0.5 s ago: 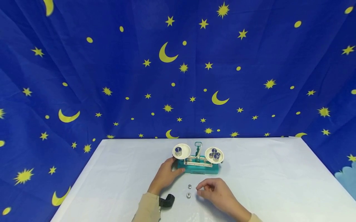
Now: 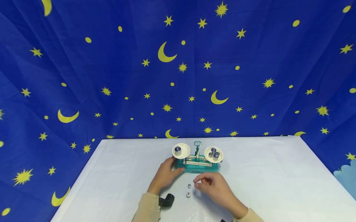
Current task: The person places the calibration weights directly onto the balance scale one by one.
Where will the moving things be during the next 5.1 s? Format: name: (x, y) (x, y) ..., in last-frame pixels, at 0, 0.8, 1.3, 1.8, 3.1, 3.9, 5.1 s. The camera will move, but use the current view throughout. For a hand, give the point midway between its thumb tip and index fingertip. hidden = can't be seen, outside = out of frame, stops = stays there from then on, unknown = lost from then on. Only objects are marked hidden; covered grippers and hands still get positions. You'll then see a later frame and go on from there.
tiny silver calibration weight: (194, 183) (190, 173) (189, 165) (184, 161) (179, 155) stops
right hand: (193, 184) (189, 175) (188, 168) (183, 162) (177, 156) (178, 156) (179, 158)

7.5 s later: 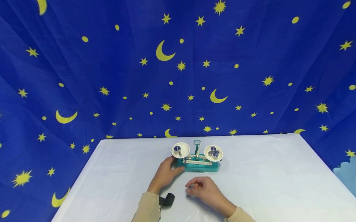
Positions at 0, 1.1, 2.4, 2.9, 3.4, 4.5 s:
medium silver calibration weight: (187, 194) (187, 194) (187, 191) (187, 187) (186, 179) (184, 162)
right hand: (184, 189) (186, 193) (186, 191) (185, 187) (184, 180) (182, 163)

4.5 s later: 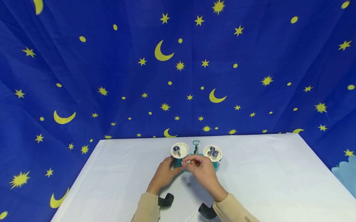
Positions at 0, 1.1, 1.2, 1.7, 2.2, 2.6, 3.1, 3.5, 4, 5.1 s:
medium silver calibration weight: (183, 162) (182, 154) stops
right hand: (181, 164) (180, 156) (180, 155) (180, 153) (180, 153) (180, 153) (180, 152) (182, 158) (182, 165) (183, 177)

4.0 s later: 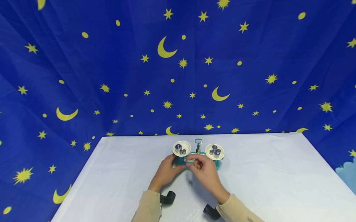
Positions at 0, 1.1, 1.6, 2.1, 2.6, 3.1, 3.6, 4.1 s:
right hand: (184, 163) (185, 175) (186, 179) (187, 183) stops

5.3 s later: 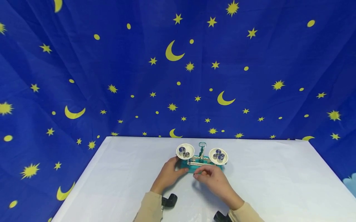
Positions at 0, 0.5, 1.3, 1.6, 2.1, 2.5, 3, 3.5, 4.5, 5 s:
small silver calibration weight: (194, 175) (194, 169) (193, 159) (191, 156) (190, 152) stops
right hand: (193, 176) (192, 171) (191, 161) (190, 158) (189, 153) (188, 151) stops

